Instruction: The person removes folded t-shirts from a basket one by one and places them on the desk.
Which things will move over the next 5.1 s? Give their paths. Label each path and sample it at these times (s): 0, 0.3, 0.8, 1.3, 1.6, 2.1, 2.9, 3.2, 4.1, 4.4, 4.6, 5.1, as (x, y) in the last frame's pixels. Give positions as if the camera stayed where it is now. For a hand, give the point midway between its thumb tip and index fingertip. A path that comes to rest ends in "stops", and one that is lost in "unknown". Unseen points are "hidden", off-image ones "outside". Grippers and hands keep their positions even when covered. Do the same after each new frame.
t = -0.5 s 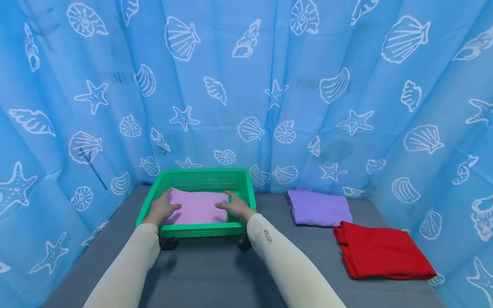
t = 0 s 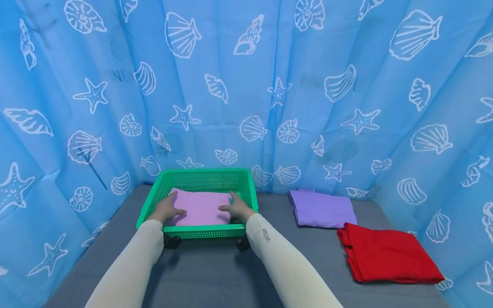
folded pink t-shirt: (200, 208) (201, 208) (203, 210) (203, 210) (204, 209) (205, 208) (204, 206) (203, 204) (204, 195) (209, 193) (213, 195) (229, 202)
left hand: (185, 202) (189, 203) (192, 206) (196, 207) (196, 207) (197, 207) (196, 203) (196, 198) (192, 190) (196, 187) (199, 187) (213, 194)
right hand: (229, 199) (230, 201) (227, 205) (226, 208) (225, 208) (226, 206) (227, 198) (227, 195) (230, 186) (237, 185) (243, 186) (258, 195)

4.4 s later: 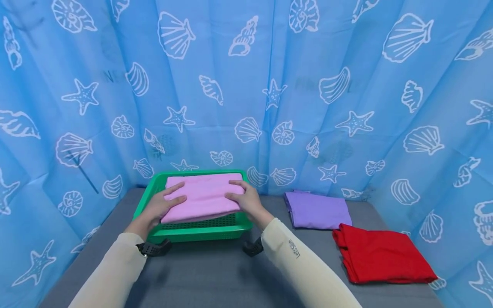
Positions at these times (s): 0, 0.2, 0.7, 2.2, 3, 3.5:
folded pink t-shirt: (203, 196) (208, 197) (224, 205) (267, 225) (295, 232) hidden
left hand: (190, 190) (194, 190) (208, 196) (247, 214) (277, 224) unknown
right hand: (232, 188) (238, 188) (253, 197) (298, 218) (326, 228) unknown

